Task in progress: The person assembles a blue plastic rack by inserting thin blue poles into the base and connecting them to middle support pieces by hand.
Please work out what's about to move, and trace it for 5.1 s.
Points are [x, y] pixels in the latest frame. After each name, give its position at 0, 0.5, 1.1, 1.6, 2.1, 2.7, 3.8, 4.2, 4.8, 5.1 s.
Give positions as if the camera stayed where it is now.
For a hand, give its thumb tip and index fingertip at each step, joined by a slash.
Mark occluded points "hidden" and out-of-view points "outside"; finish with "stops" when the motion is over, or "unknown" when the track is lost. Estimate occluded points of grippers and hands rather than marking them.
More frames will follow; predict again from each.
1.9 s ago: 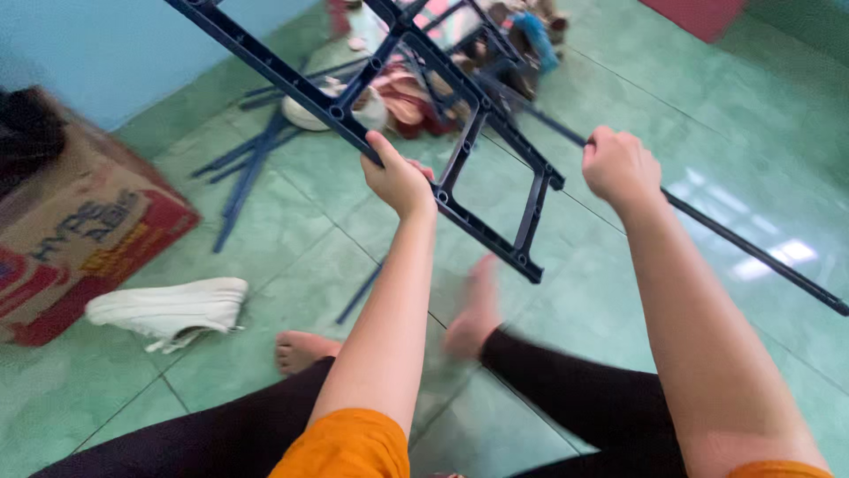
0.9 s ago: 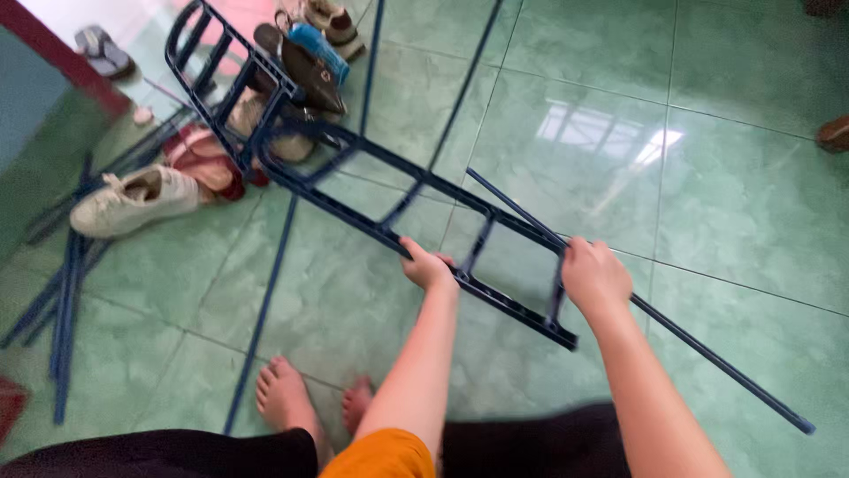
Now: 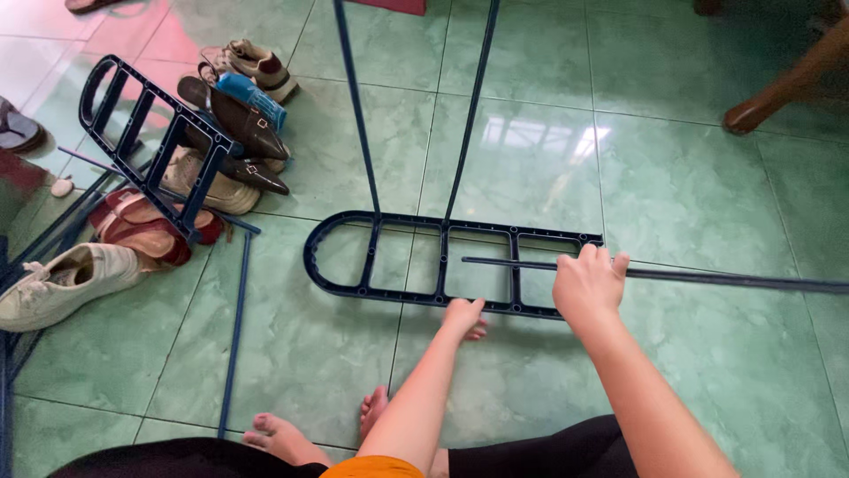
dark blue plastic rack side frame: [448, 263] [445, 270] [445, 270] [445, 265] [421, 278] [422, 284] stops
thin blue pole: [650, 274] [619, 268] [583, 202] [598, 168] [608, 157] [590, 138] [577, 121] [580, 121] [563, 143] [563, 143]
thin blue pole: [472, 106] [408, 103] stops
thin blue pole: [358, 106] [326, 116] stops
left hand: [483, 298]/[477, 312] [497, 286]/[502, 276] [493, 280]/[498, 274] [463, 316]/[461, 305] [454, 315]/[446, 309] [483, 277]/[484, 257] [498, 208]/[516, 205] [545, 198]/[544, 197] [510, 224]/[501, 206] [369, 291]/[360, 279]
right hand: [573, 276]/[567, 276] [525, 283]/[524, 280] [519, 249]/[515, 249] [560, 213]/[552, 234] [571, 188]/[560, 222] [544, 174]/[536, 202] [518, 193]/[511, 215] [514, 205]/[509, 212] [511, 213]/[551, 203] [376, 289]/[392, 277]

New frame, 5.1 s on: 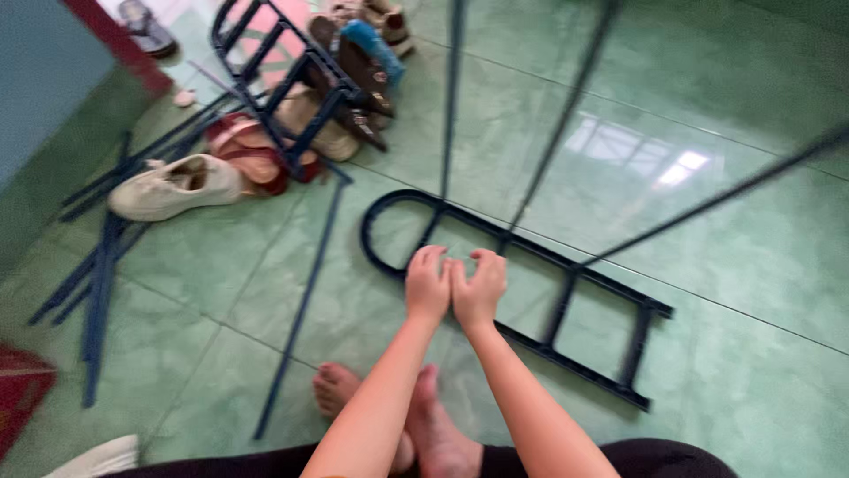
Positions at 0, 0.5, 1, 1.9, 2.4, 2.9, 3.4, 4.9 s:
thin blue pole: [302, 305] [348, 295] [386, 219] [797, 314] [827, 297] outside outside outside
left hand: [448, 262]/[442, 249] [340, 295]/[328, 296] [365, 259]/[355, 249] [662, 337]/[666, 324] [660, 321]/[662, 312] [686, 304]/[689, 288] [721, 266]/[725, 262] [711, 260]/[709, 258]
right hand: [457, 263]/[475, 255] [349, 283]/[358, 278] [358, 251]/[350, 248] [697, 321]/[685, 303] [740, 306]/[737, 299] [761, 279]/[743, 267] [790, 222]/[754, 255] [765, 211]/[734, 246]

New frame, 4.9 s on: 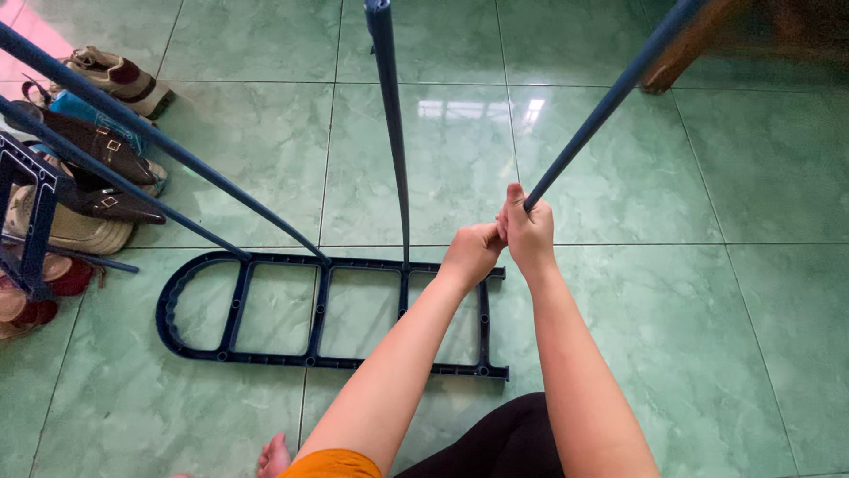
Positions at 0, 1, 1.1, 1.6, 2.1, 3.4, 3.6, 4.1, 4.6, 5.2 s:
thin blue pole: [397, 146] [397, 146] [397, 146] [397, 146] [397, 146] [434, 127] [438, 122] [480, 135] [435, 87] [409, 126]
thin blue pole: [590, 126] [596, 133] [591, 131] [599, 144] [593, 168] [590, 212] stops
left hand: [508, 237]/[507, 235] [503, 236]/[507, 232] [502, 236]/[507, 232] [502, 240]/[503, 239] [504, 250]/[503, 242] [414, 287]/[404, 254] [415, 290]/[404, 257] [415, 291]/[405, 258] [413, 283]/[405, 254] [418, 262]/[411, 245]
right hand: [516, 185]/[512, 222] [519, 184]/[514, 222] [518, 184]/[513, 224] [521, 191]/[519, 227] [520, 200]/[512, 226] [414, 212]/[412, 242] [427, 200]/[418, 230] [438, 206]/[431, 232] [438, 116]/[427, 146] [420, 202]/[414, 210]

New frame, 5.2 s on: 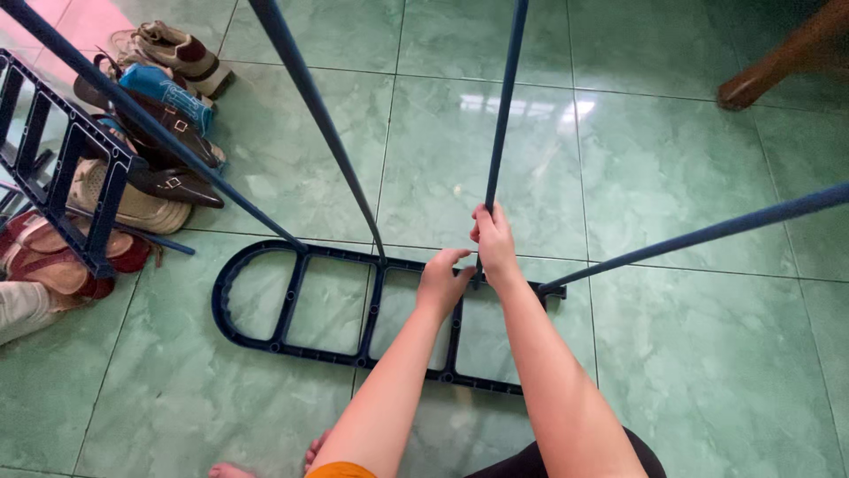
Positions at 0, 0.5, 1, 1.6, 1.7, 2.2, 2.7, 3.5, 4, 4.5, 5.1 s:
thin blue pole: [500, 133] [517, 136] [523, 135] [524, 135] [527, 134] [538, 135] [535, 134] [544, 131] [542, 128] [539, 129] [560, 137]
right hand: [482, 208]/[475, 217] [473, 197]/[476, 212] [470, 199]/[469, 224] [464, 214]/[468, 238] [463, 217]/[468, 239] [467, 216]/[469, 240] [465, 217]/[470, 240] [467, 209]/[474, 238] [466, 210]/[475, 237] [465, 211]/[472, 239] [469, 217]/[473, 243]

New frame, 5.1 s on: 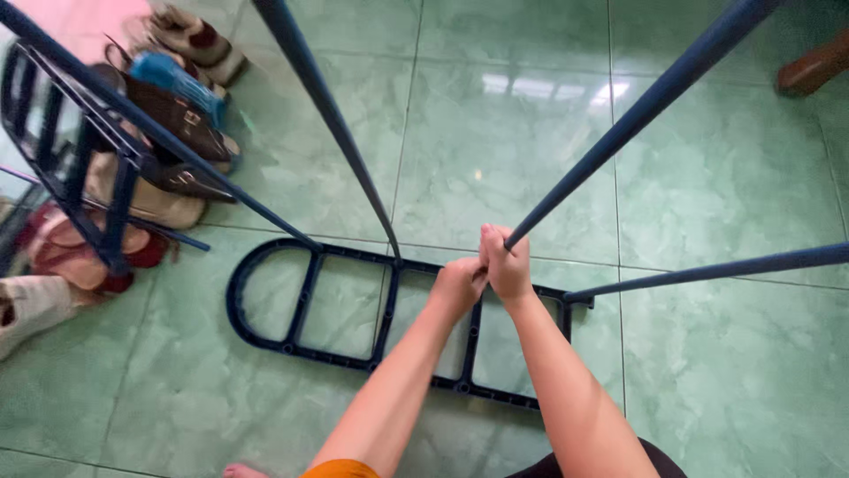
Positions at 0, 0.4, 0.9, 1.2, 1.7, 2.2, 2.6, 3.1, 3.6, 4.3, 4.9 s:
thin blue pole: [600, 154] [545, 174] [552, 238] [548, 240] [547, 235] [564, 215] [580, 208] [554, 266] stops
thin blue pole: [340, 133] [340, 133] [340, 133] [340, 133] [340, 133] [340, 133] [340, 133] [340, 133] [380, 175] [375, 158] [394, 200]
left hand: [489, 273]/[488, 269] [485, 235]/[487, 212] [544, 222]/[541, 211] [540, 221]/[537, 217] [538, 220]/[533, 216] [556, 212]/[537, 232] [571, 223]/[559, 229] [417, 275]/[410, 256] [376, 196]/[369, 165] [381, 159]/[381, 195] [402, 188]/[395, 227]
right hand: [488, 229]/[492, 257] [481, 232]/[480, 251] [473, 247]/[479, 231] [482, 233]/[488, 217] [478, 235]/[483, 227] [504, 216]/[490, 223] [501, 223]/[495, 231] [486, 272]/[513, 277] [364, 229]/[380, 207] [372, 204]/[377, 190] [383, 220]/[387, 202]

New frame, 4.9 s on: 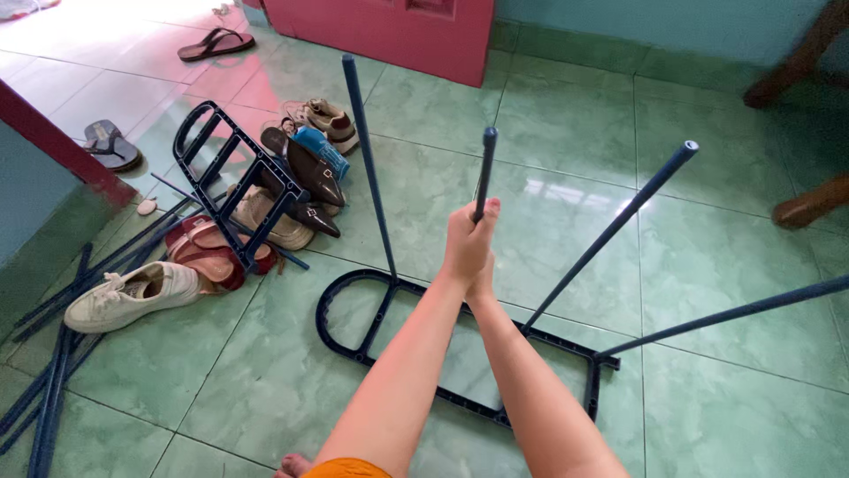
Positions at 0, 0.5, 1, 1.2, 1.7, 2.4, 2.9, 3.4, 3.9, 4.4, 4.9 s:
thin blue pole: [478, 218] [469, 210] [498, 214] [494, 212] [487, 209] stops
thin blue pole: [373, 178] [373, 178] [373, 178] [373, 178] [373, 178] [383, 168] [339, 247] stops
pair of thin blue poles: [60, 365] [60, 365] [60, 365] [60, 365] [60, 365] [60, 365] [60, 365] [60, 365] [66, 369] [112, 395] [100, 374]
left hand: [495, 200]/[482, 229] [485, 192]/[476, 219] [514, 198]/[499, 223] [530, 224]/[499, 197] [390, 185]/[343, 166] [389, 152]/[393, 160] [274, 330]/[264, 324] [123, 446]/[108, 445] [97, 449]/[61, 433] [184, 416]/[191, 423] [301, 409]/[292, 401]
right hand: [454, 243]/[458, 232] [456, 231]/[461, 216] [488, 227]/[475, 220] [470, 224]/[474, 216] [401, 252]/[417, 252] [382, 216]/[387, 198] [285, 320]/[296, 301] [156, 422]/[162, 400] [148, 438]/[156, 418] [139, 424]/[156, 411] [193, 409]/[203, 401]

